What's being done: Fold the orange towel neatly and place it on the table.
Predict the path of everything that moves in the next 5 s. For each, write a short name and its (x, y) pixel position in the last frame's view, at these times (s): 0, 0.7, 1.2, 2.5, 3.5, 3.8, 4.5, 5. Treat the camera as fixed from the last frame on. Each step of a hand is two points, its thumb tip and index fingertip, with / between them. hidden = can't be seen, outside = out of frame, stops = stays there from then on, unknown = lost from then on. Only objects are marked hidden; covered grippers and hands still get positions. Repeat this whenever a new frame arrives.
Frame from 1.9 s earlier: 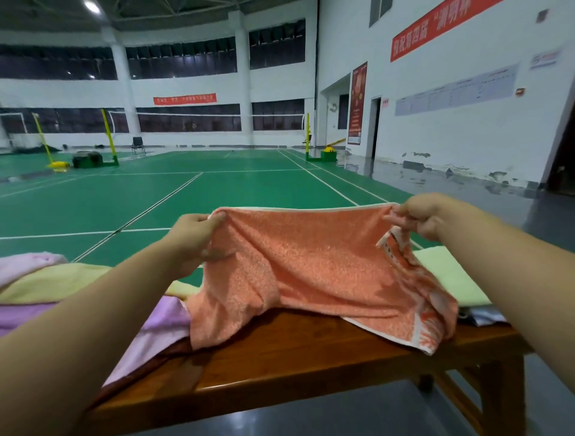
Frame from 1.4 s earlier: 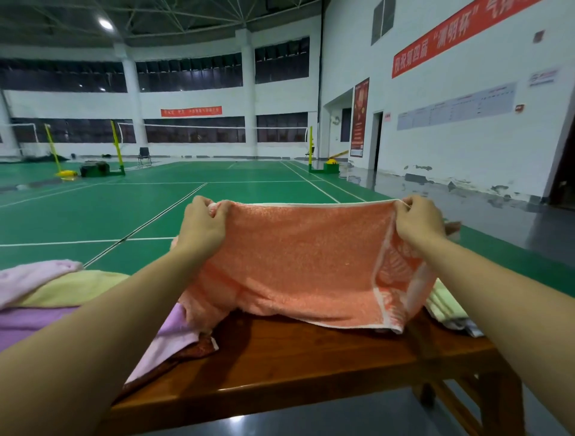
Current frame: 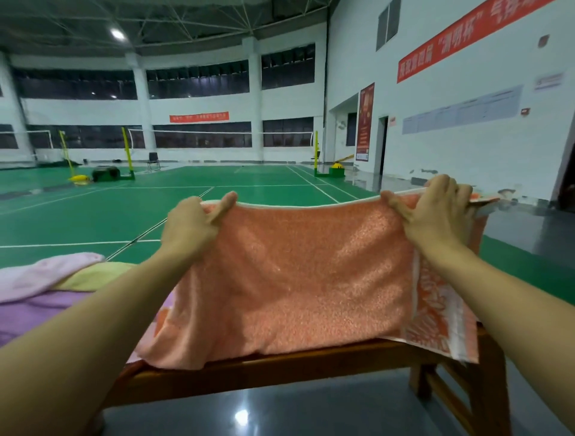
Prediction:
orange towel with leaf border: (310, 279) (313, 263) (298, 298) (300, 338) (294, 328) (277, 329) (305, 327) (331, 335)
left hand: (236, 193)/(208, 223) (216, 166)/(184, 195) (224, 187)/(181, 212) (326, 274)/(309, 274) (434, 290)/(430, 306) (387, 285)/(393, 293) (419, 261)/(430, 280) (354, 259)/(369, 274)
right hand: (383, 191)/(430, 193) (427, 163)/(489, 166) (396, 189)/(459, 179) (363, 260)/(383, 248) (403, 265)/(401, 256) (386, 254)/(387, 244) (431, 234)/(437, 229) (360, 234)/(360, 228)

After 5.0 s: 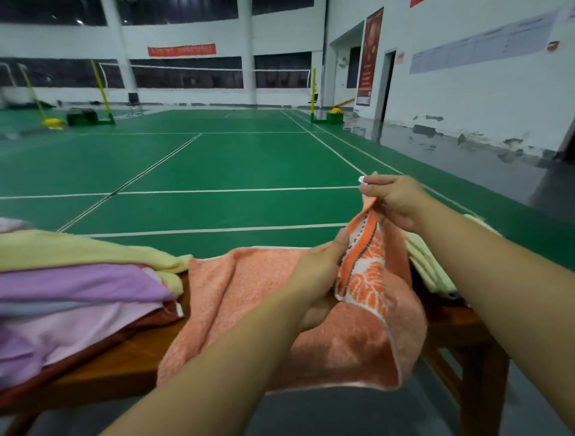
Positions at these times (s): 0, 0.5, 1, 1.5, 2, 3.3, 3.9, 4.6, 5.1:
orange towel with leaf border: (314, 319) (269, 329) (268, 327) (277, 325) (280, 325) (270, 302) (272, 284) (273, 314) (277, 311)
left hand: (349, 230)/(367, 249) (192, 314)/(206, 320) (214, 293)/(188, 305) (219, 296)/(199, 301) (225, 283)/(217, 296) (167, 233)/(134, 211) (148, 199)/(172, 197) (272, 313)/(256, 298) (257, 288)/(272, 260)
right hand: (359, 193)/(359, 186) (194, 254)/(203, 245) (290, 246)/(289, 256) (332, 287)/(356, 297) (348, 262)/(361, 262) (368, 228)/(364, 223) (354, 227)/(369, 196) (274, 288)/(268, 283) (285, 288)/(297, 276)

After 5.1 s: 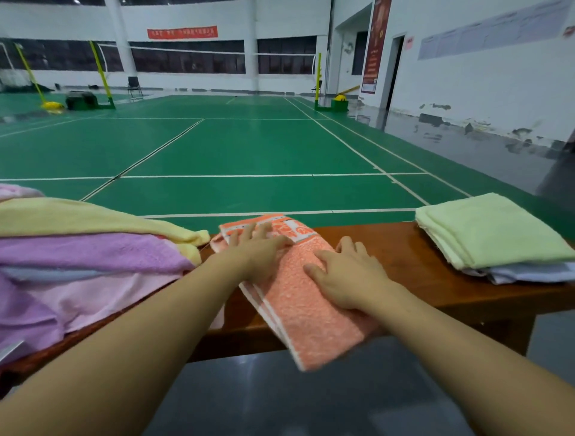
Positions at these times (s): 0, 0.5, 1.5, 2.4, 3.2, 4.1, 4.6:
orange towel with leaf border: (296, 286) (302, 287) (298, 249) (301, 283) (291, 263) (287, 261) (312, 246)
left hand: (275, 263)/(290, 236) (265, 244)/(232, 251) (254, 197)/(251, 183) (263, 236)/(250, 223) (254, 236)/(252, 241) (258, 234)/(230, 249) (295, 218)/(269, 223)
right hand: (307, 262)/(316, 252) (325, 248)/(354, 270) (333, 204)/(342, 195) (315, 248)/(340, 231) (319, 235)/(328, 251) (307, 237)/(333, 261) (335, 226)/(349, 222)

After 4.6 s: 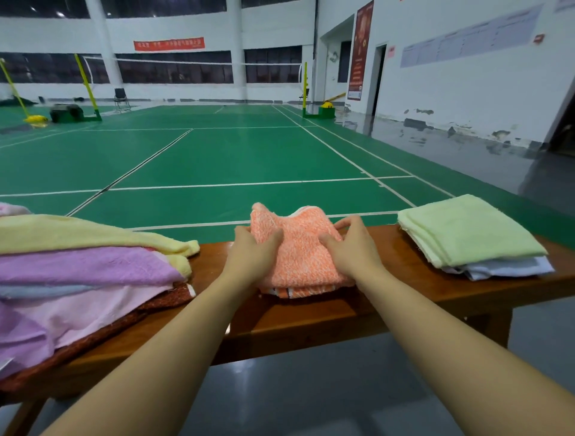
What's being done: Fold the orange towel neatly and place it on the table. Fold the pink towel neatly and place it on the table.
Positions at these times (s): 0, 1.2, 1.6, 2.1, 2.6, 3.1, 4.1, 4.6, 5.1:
orange towel with leaf border: (299, 252) (478, 226) (469, 227) stops
pink towel with stripes: (11, 209) (11, 209) (11, 209) (11, 209) (11, 209) outside (285, 279) (270, 283) (271, 260)
left hand: (282, 225)/(257, 230) (464, 216)/(444, 208) (443, 200)/(429, 187) (247, 199)/(236, 175) outside (24, 187)/(11, 198) (294, 246)/(284, 247) (265, 258)/(261, 256) (242, 188)/(243, 203)
right hand: (321, 231)/(334, 227) (466, 210)/(459, 206) (459, 195)/(459, 178) (267, 197)/(268, 176) (69, 225)/(80, 204) (20, 163)/(15, 200) (331, 220)/(339, 232) (305, 237)/(313, 252) (310, 180)/(305, 191)

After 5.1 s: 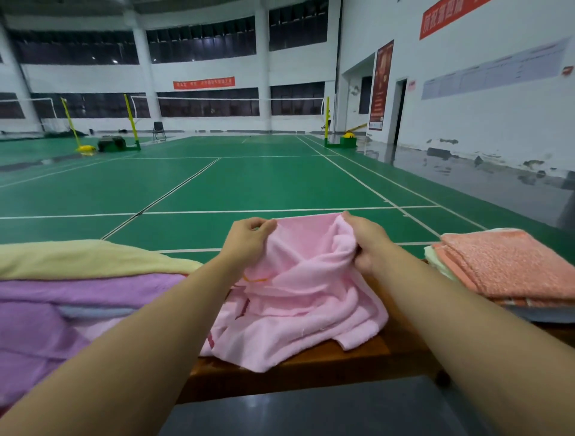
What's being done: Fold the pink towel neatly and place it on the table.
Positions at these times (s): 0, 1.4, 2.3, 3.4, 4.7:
pink towel with stripes: (301, 292) (307, 251) (315, 187) (297, 167) (294, 320)
left hand: (274, 220)/(274, 234) (203, 170)/(200, 188) (195, 3)/(110, 31) (218, 100)/(187, 116) (323, 294)/(310, 305)
right hand: (339, 215)/(334, 225) (392, 171)/(405, 181) (533, 23)/outside (407, 121)/(443, 136) (399, 277)/(413, 288)

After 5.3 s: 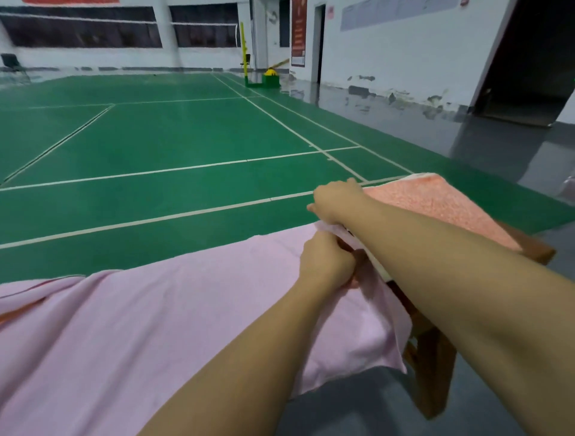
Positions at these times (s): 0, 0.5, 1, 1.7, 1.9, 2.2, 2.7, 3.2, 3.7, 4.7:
pink towel with stripes: (198, 328) (200, 323) (177, 333) (116, 348) (137, 347) (177, 340) (167, 348) (165, 356) (95, 393) (121, 377)
left hand: (349, 255)/(354, 267) (364, 259)/(349, 273) (324, 249)/(319, 238) (289, 227)/(292, 244) (319, 228)/(328, 243) (362, 202)/(380, 229) (278, 213)/(306, 240) (36, 273)/(115, 282) outside outside
right hand: (310, 206)/(321, 205) (306, 211)/(303, 208) (306, 200)/(303, 182) (332, 179)/(349, 163) (345, 172)/(363, 157) (383, 149)/(403, 142) (327, 149)/(340, 136) (168, 177)/(194, 155) (19, 238)/(54, 246) (241, 288)/(278, 308)

